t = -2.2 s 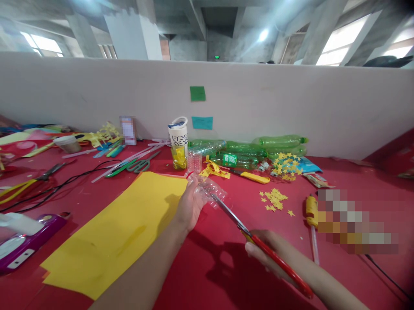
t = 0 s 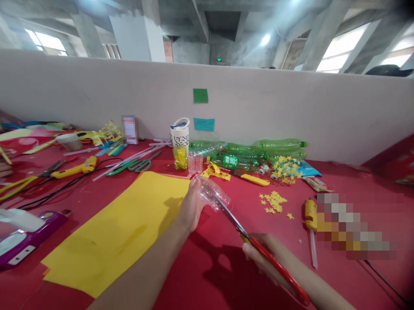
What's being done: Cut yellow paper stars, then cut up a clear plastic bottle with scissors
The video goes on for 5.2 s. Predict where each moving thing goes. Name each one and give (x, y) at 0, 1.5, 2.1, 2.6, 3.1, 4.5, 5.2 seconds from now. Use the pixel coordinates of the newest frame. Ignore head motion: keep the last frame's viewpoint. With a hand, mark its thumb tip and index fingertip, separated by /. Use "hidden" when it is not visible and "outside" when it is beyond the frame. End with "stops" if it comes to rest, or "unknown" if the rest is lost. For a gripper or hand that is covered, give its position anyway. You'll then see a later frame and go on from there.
clear plastic bottle top piece: (212, 192) (221, 198) (224, 200) (223, 200) hidden (208, 190) (208, 190)
left hand: (199, 179)/(207, 182) (205, 183)/(219, 185) (212, 188)/(220, 188) (211, 189)/(216, 186) unknown
right hand: (239, 244)/(253, 262) (239, 239)/(254, 260) (241, 236)/(251, 259) (238, 237)/(254, 260) (237, 238)/(256, 258) (241, 242)/(254, 260) (239, 244)/(254, 261)

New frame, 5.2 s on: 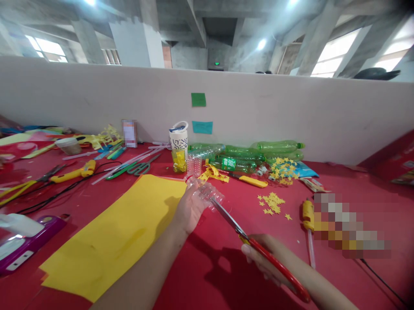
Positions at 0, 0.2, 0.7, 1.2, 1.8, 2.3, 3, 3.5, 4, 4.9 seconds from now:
clear plastic bottle top piece: (206, 192) (206, 192) (206, 192) (209, 195) (211, 197) (212, 197) (216, 199) (219, 202) (212, 197) (201, 190)
left hand: (199, 182)/(202, 184) (199, 182)/(203, 184) (199, 182)/(203, 184) (196, 181)/(202, 183) (200, 182)/(205, 184) (199, 182)/(207, 184) (203, 185)/(213, 187) (209, 191)/(215, 189) unknown

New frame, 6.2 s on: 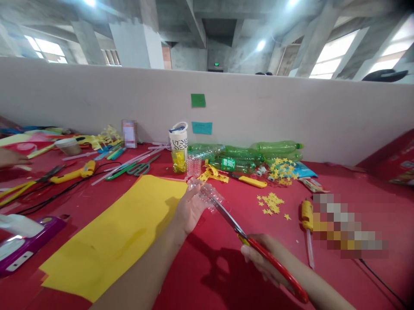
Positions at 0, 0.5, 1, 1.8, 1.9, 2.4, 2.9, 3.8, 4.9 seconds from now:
clear plastic bottle top piece: (206, 193) (204, 192) (208, 195) (212, 198) (211, 197) (216, 200) (216, 201) (217, 201) (204, 190)
left hand: (200, 186)/(202, 185) (193, 181)/(198, 183) (198, 183)/(203, 185) (202, 184)/(206, 184) (201, 183)/(206, 184) (205, 186)/(214, 191) unknown
right hand: (237, 247)/(251, 261) (230, 246)/(251, 263) (235, 242)/(249, 264) (231, 244)/(250, 263) (232, 244)/(251, 263) (235, 238)/(248, 260) (238, 236)/(247, 259) (236, 238)/(245, 260) (239, 238)/(253, 252)

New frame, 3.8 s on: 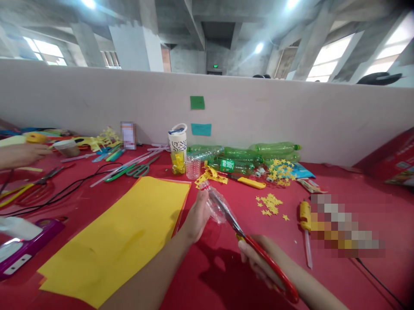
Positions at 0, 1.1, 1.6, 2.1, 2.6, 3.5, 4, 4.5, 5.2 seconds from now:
clear plastic bottle top piece: (216, 202) (203, 192) (198, 189) (203, 192) (207, 194) (208, 196) (207, 195) (210, 198) (215, 199)
left hand: (206, 191)/(215, 191) (190, 180)/(198, 180) (191, 180)/(195, 183) (195, 181)/(203, 185) (199, 183)/(204, 186) (195, 182)/(203, 185) (195, 183)/(202, 185) (199, 184)/(204, 184) (202, 187)/(211, 189)
right hand: (235, 239)/(244, 261) (239, 239)/(252, 253) (238, 247)/(257, 254) (236, 244)/(250, 259) (234, 244)/(249, 259) (233, 245)/(247, 260) (232, 242)/(247, 261) stops

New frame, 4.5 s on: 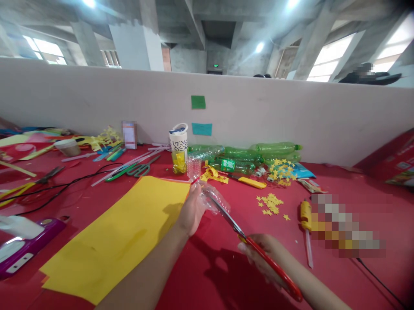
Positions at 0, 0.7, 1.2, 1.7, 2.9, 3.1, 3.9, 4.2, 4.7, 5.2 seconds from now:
clear plastic bottle top piece: (212, 197) (216, 199) (219, 203) (217, 202) (204, 192) (205, 192) (203, 192) (204, 194) (204, 193) (210, 197)
left hand: (200, 183)/(205, 184) (203, 186)/(212, 188) (210, 192)/(215, 190) (208, 196)/(211, 188) (197, 184)/(201, 185) (198, 185)/(202, 186) (194, 183)/(198, 184) (196, 182)/(200, 184) (196, 183)/(200, 184) (202, 186)/(204, 186)

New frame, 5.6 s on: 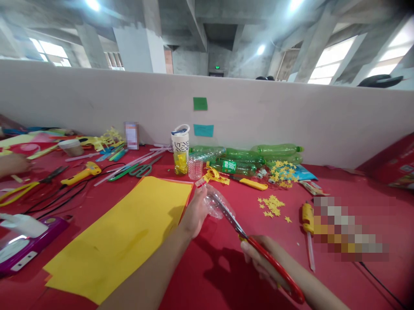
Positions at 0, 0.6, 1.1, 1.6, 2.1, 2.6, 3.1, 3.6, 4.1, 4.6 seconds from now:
red-handled scissors: (255, 245) (255, 244) (255, 243) (257, 242) (254, 242) (254, 230) (252, 234) (249, 240) stops
clear plastic bottle top piece: (215, 200) (216, 201) (217, 202) (219, 205) (218, 205) (200, 192) (199, 191) (204, 190) stops
left hand: (204, 187)/(210, 189) (208, 190)/(213, 190) (208, 191)/(215, 190) (212, 196)/(217, 191) (212, 195)/(217, 190) (189, 180)/(195, 182) (192, 183)/(194, 182) (197, 184)/(201, 183) stops
right hand: (237, 240)/(249, 260) (236, 242)/(250, 260) (236, 239)/(253, 259) (238, 238)/(252, 260) (236, 238)/(249, 258) (239, 229)/(260, 235) (239, 240)/(257, 243) (234, 236)/(247, 256) (235, 236)/(249, 254) (236, 239)/(249, 256)

